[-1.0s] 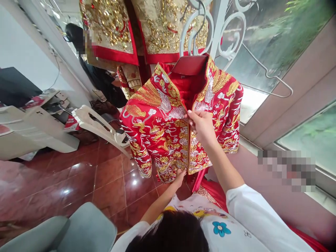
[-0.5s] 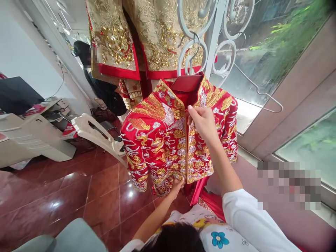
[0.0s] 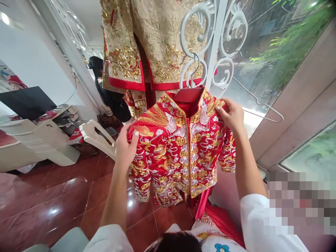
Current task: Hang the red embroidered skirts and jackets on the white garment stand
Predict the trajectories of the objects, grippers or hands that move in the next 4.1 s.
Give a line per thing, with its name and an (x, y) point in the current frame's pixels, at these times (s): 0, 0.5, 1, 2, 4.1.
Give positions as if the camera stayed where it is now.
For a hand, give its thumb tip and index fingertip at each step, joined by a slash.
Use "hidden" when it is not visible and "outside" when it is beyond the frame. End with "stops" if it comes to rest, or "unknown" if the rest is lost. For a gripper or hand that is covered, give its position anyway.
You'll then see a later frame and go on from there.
red embroidered jacket: (181, 147) (178, 147) (193, 148) (186, 135) (186, 135)
red pleated skirt: (220, 223) (220, 223) (220, 223) (220, 223) outside
white wire hanger: (247, 98) (247, 98) (247, 98) (252, 97) (187, 114)
left hand: (135, 132)/(130, 123) (135, 114)/(133, 106) (145, 123)/(144, 128) (137, 126)/(138, 114) (187, 158)/(189, 154)
right hand: (217, 106)/(218, 101) (230, 111)/(231, 123) (240, 96)/(238, 95) (293, 69)/(291, 63) outside

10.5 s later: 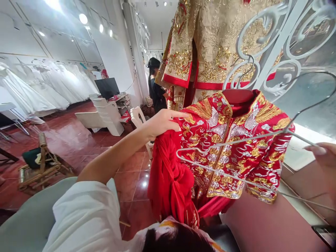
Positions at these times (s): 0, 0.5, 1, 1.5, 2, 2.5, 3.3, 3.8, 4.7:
red pleated skirt: (171, 178) (171, 179) (175, 175) (171, 173) (167, 159) (175, 155) (157, 146) (167, 152) (165, 163)
white wire hanger: hidden (229, 153) (221, 164) (211, 178) (213, 174) (217, 162) (216, 160) (217, 159) (227, 144)
left hand: (180, 127)/(190, 117) (185, 118)/(192, 103) (184, 123)/(196, 109) (184, 118)/(192, 102) (207, 139)/(216, 114) (166, 130)/(159, 120) (167, 46)/(169, 54) (164, 91)/(168, 86) (173, 117)/(159, 122)

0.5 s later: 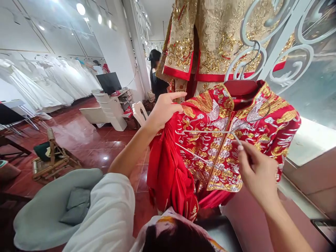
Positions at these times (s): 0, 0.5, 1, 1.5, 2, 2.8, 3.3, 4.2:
red pleated skirt: (169, 172) (173, 168) (170, 166) (165, 152) (174, 149) (156, 139) (167, 146) (164, 156)
white wire hanger: (228, 147) (219, 158) (209, 171) (210, 168) (216, 155) (214, 154) (215, 153) (224, 136)
left hand: (183, 111)/(191, 95) (183, 116)/(195, 102) (183, 111)/(192, 94) (205, 132)/(214, 106) (166, 124)/(159, 114) (163, 33)/(166, 43) (163, 84)/(167, 78) (170, 110)/(157, 116)

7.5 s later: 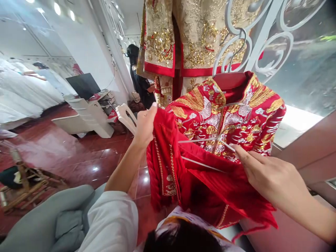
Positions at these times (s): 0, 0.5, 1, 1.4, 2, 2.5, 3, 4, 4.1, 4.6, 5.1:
red pleated skirt: (208, 173) (225, 173) (216, 166) (207, 147) (205, 144) (209, 147) (207, 146) (211, 152) (209, 156) (217, 155) (212, 151)
white wire hanger: (213, 150) (246, 132) (241, 126) (230, 86) (224, 93) (227, 94) (227, 94) (238, 100) (241, 103) (256, 100) (228, 63)
right hand: (244, 162)/(230, 147) (270, 140)/(267, 124) (272, 127)/(264, 125) (261, 72)/(260, 84) (247, 99)/(255, 80) (266, 115)/(273, 119) (282, 70)/(298, 75) (295, 99)/(296, 99) (301, 109)/(305, 102) outside (298, 33)/(299, 16)

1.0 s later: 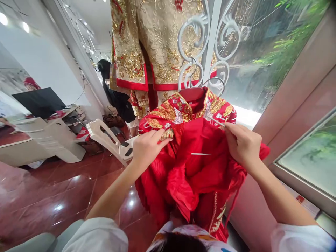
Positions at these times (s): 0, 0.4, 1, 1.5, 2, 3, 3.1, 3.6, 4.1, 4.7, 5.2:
red pleated skirt: (192, 168) (183, 151) (180, 150) (184, 151) (183, 151) (187, 156) (187, 160) (194, 158) (189, 154) (183, 156) (178, 162)
white wire hanger: (205, 130) (192, 99) (189, 104) (191, 104) (191, 104) (200, 109) (203, 111) (212, 108) (188, 81) (188, 103) (183, 104)
left hand: (170, 138)/(163, 131) (163, 96)/(155, 100) (163, 115)/(152, 106) (166, 116)/(163, 125) (142, 111)/(138, 123) (205, 101)/(205, 90) (217, 105)/(219, 93) (216, 106)/(221, 93) (215, 111)/(218, 94) (154, 101)/(155, 108) (162, 120)/(155, 106)
right hand: (225, 127)/(221, 126) (210, 88)/(212, 96) (207, 107)/(209, 93) (222, 118)/(227, 121) (224, 86)/(232, 90) (236, 105)/(237, 105) (241, 112)/(242, 107) (254, 66)/(258, 67) (225, 63)/(224, 52) (223, 105)/(227, 112) (203, 108)/(204, 92)

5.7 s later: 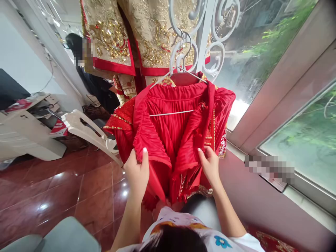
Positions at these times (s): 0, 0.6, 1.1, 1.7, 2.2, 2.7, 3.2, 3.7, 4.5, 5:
red pleated skirt: (173, 140) (178, 142) (178, 141) (174, 147) (166, 152) (170, 154) (177, 148) (175, 148) (169, 148) (172, 147)
white wire hanger: (176, 91) (176, 91) (176, 91) (176, 91) (176, 91) (174, 93) (167, 98) (154, 95) (177, 99) (186, 88)
left hand: (145, 152)/(145, 154) (167, 138)/(166, 141) (149, 135)/(158, 125) (149, 115)/(146, 115) (117, 56)/(122, 69) (150, 116)/(144, 112) (95, 106)/(106, 103) unknown
right hand: (199, 152)/(200, 151) (172, 154)/(176, 145) (194, 144)/(184, 134) (215, 93)/(214, 83) (207, 98)/(212, 106) (187, 87)/(185, 75) (153, 76)/(162, 82) (146, 74)/(155, 79) (154, 79)/(154, 81) (162, 111)/(169, 115)

